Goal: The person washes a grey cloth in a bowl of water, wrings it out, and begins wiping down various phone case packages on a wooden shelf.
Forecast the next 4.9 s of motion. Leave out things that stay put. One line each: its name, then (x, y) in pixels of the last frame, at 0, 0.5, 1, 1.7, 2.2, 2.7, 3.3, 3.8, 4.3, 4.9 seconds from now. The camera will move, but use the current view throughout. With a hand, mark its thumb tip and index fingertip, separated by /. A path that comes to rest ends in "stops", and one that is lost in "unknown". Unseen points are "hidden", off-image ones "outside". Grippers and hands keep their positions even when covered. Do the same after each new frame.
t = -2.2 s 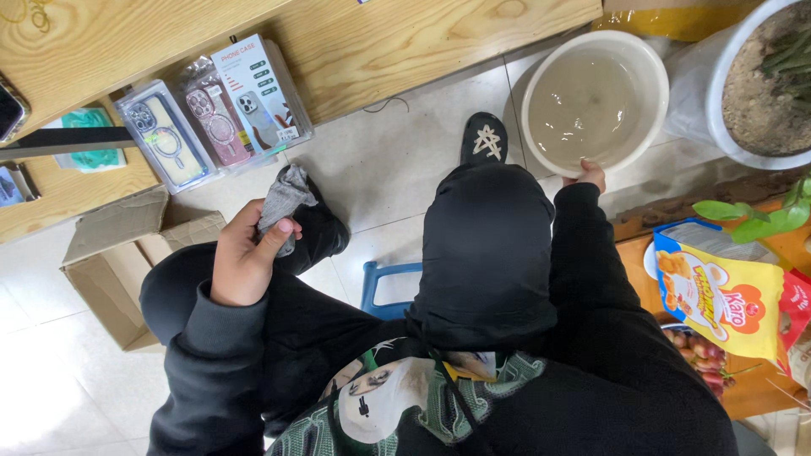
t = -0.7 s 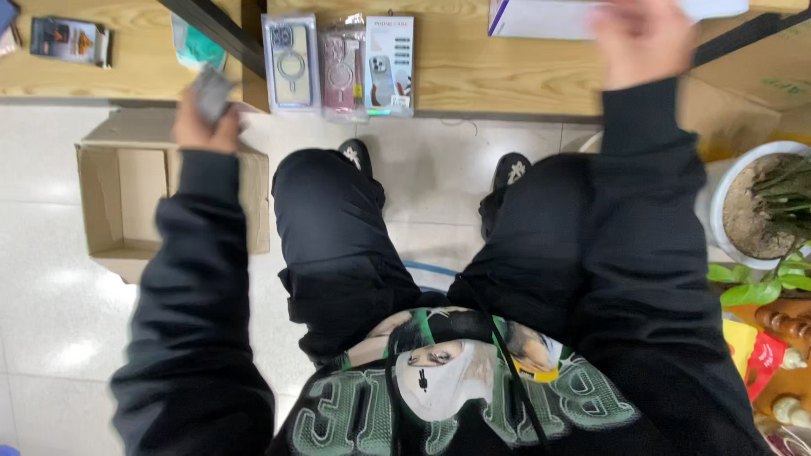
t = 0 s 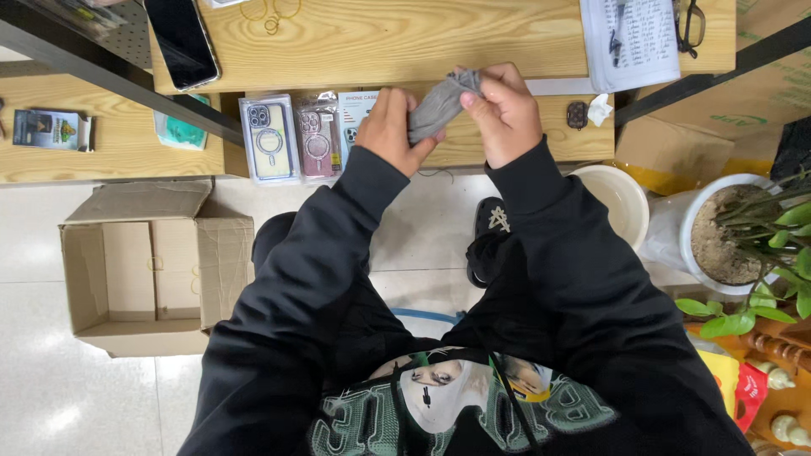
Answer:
grey cloth: (440, 105) (429, 116) (427, 149) (437, 131) (424, 168) (448, 174) (462, 103) (425, 118) (432, 124) (458, 135)
left hand: (439, 142)/(411, 121) (438, 142)/(416, 115) (441, 156)/(413, 143) (423, 141)/(403, 109) (424, 130)/(403, 145) (458, 180)/(460, 158) (417, 143)/(427, 119) (456, 171)/(452, 159) (418, 109)/(408, 104) (449, 146)/(427, 129)
right hand: (462, 100)/(454, 89) (455, 102)/(468, 109) (464, 116)/(472, 117) (507, 87)/(521, 91) (463, 132)/(458, 124) (409, 160)/(410, 132) (475, 121)/(456, 86) (455, 118)/(443, 117) (448, 125)/(444, 107) (470, 106)/(477, 99)

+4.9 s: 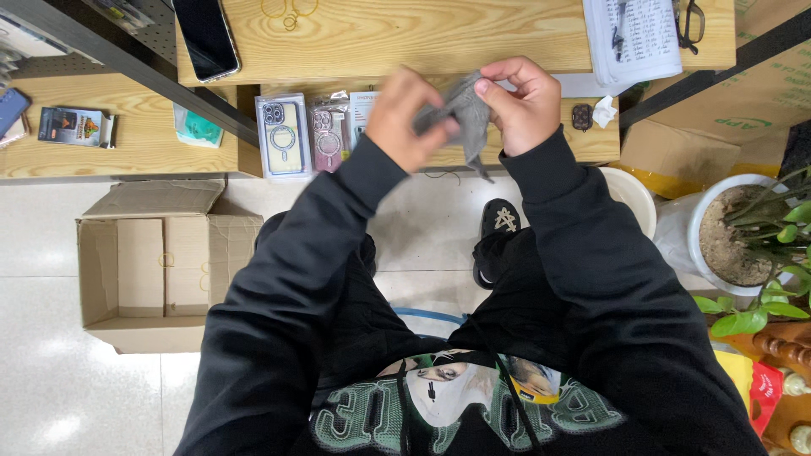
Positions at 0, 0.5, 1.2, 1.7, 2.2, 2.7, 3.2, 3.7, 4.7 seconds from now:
grey cloth: (465, 117) (447, 126) (450, 121) (431, 128) (437, 128) (443, 27) (465, 33) (455, 45) (456, 96)
left hand: (456, 126)/(435, 110) (445, 106)/(439, 116) (410, 127)/(408, 127) (378, 84)/(374, 100) (346, 93)/(346, 105) outside (402, 66)/(402, 61) (407, 102)/(405, 94) (484, 132)/(461, 83)
right hand: (476, 89)/(483, 82) (463, 105)/(466, 82) (517, 78)/(504, 73) (501, 119)/(517, 114) (526, 125)/(538, 120) (526, 8)/outside (544, 23)/(542, 7) (536, 47)/(535, 43) (489, 91)/(477, 84)

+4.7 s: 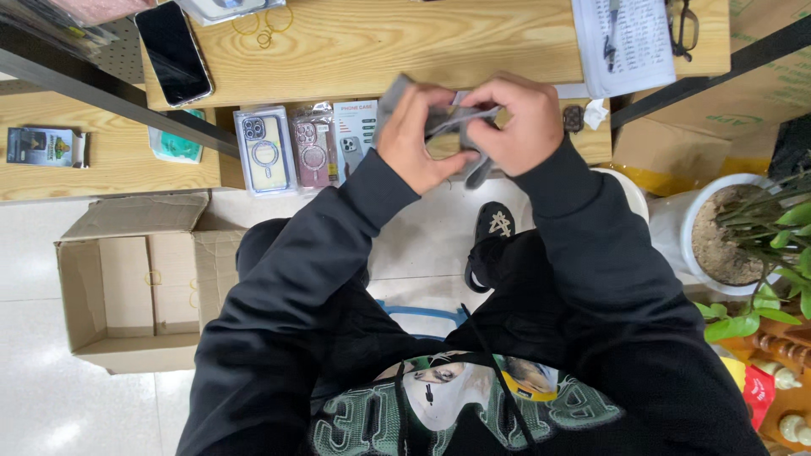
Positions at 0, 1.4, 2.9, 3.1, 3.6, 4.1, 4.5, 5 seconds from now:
grey cloth: (444, 123) (450, 161) (482, 101) (471, 98) (444, 83) (428, 92) (424, 83) (420, 47)
left hand: (474, 158)/(449, 109) (450, 154)/(456, 151) (368, 138)/(378, 141) (350, 126)/(353, 125) (337, 98)/(341, 93) (334, 73)/(320, 66) (350, 51)/(339, 50) (354, 17)/(349, 1)
right hand: (478, 117)/(465, 111) (450, 152)/(458, 118) (579, 52)/(595, 38) (575, 53)/(590, 42) (553, 63)/(564, 58) (531, 74)/(540, 68) (511, 38)/(512, 33) (483, 4)/outside

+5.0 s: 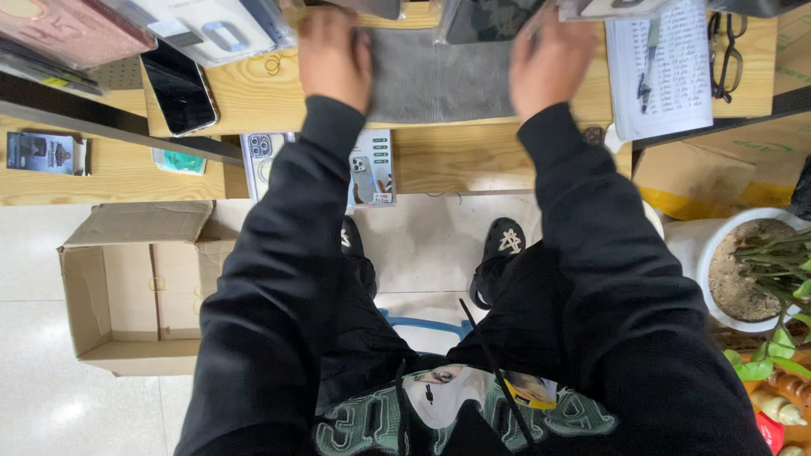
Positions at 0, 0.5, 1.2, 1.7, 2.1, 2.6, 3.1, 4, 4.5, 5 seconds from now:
grey cloth: (441, 76) (438, 76) (444, 72) (445, 74) (444, 80) (474, 74) stops
left hand: (371, 45)/(367, 28) (436, 100)/(409, 39) (373, 95)/(341, 61) (361, 109)/(340, 121) (352, 118)/(343, 115) (446, 116)/(438, 105) (459, 127)/(464, 122) (457, 137)/(466, 106) stops
right hand: (512, 31)/(546, 13) (433, 97)/(443, 46) (460, 113)/(473, 63) (436, 151)/(436, 95) (431, 149)/(433, 103) (448, 65)/(442, 72) (461, 72)/(463, 49) (462, 75)/(482, 54) (500, 51)/(495, 18) (487, 45)/(489, 34)

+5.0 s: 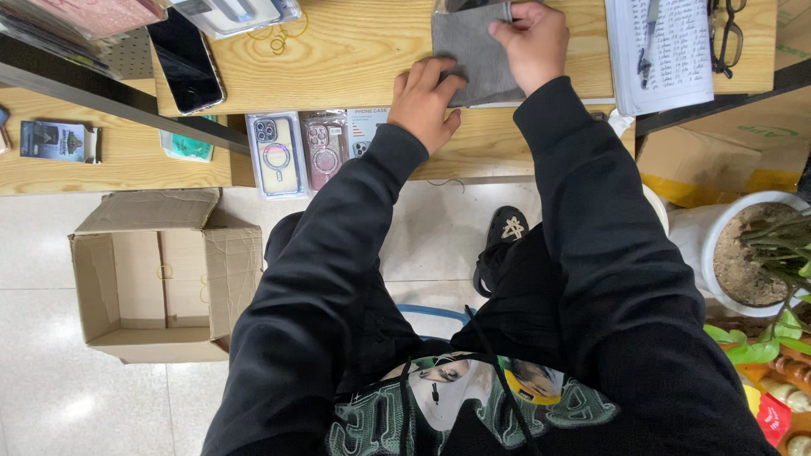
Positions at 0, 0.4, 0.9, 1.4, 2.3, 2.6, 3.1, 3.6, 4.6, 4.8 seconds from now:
grey cloth: (479, 54) (492, 59) (495, 61) (497, 58) (494, 51) (498, 50) (500, 51) (474, 72) (532, 107) (541, 105)
left hand: (460, 119)/(466, 89) (456, 115)/(462, 72) (457, 123)/(464, 72) (471, 108)/(468, 72) (469, 73)/(468, 15) (484, 81)/(475, 25) (435, 64)/(429, 20) (417, 110)/(409, 52) (403, 164)/(372, 151) (409, 172)/(370, 146)
right hand: (488, 22)/(490, 11) (510, 17)/(533, 26) (520, 26)/(530, 24) (537, 20)/(550, 15) (489, 53)/(505, 9) (473, 63)/(481, 19) (456, 108)/(464, 45) (480, 89)/(469, 63) (586, 92)/(545, 74) (595, 96)/(563, 77)

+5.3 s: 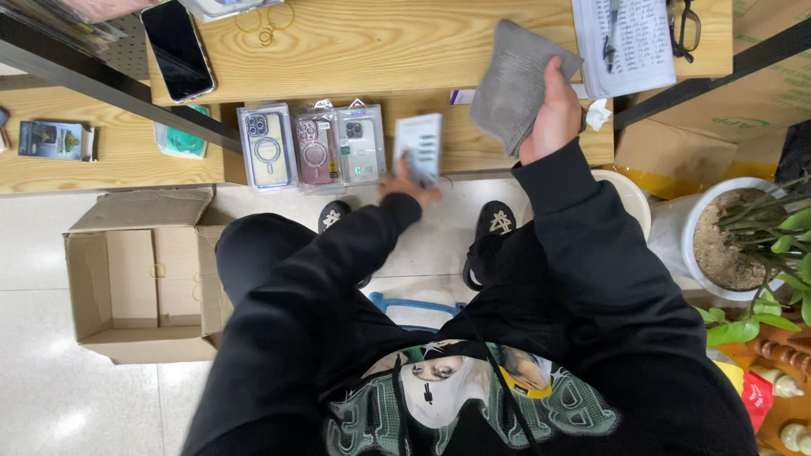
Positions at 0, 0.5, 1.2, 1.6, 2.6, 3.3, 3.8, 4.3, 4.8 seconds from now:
grey cloth: (520, 85) (504, 80) (455, 84) (411, 116) (428, 114) (384, 186) (459, 128) (420, 128) (384, 199)
white phone case box: (417, 149) (416, 100) (421, 167) (405, 165) (416, 176) (359, 110) (369, 124) (408, 176) (343, 109)
left hand: (441, 199)/(404, 156) (381, 137)/(439, 99) (402, 161)/(435, 156) (360, 133)/(409, 107) (403, 155)/(428, 153) (295, 96)/(368, 66) (323, 105)/(370, 74) (377, 132)/(419, 114) (279, 86)/(352, 56)
right hand: (562, 64)/(539, 60) (532, 82)/(519, 70) (410, 172)/(419, 99) (396, 199)/(374, 141) (413, 197)/(411, 116) (370, 251)/(347, 209) (489, 137)/(468, 108) (395, 206)/(375, 151) (380, 258)/(346, 229)

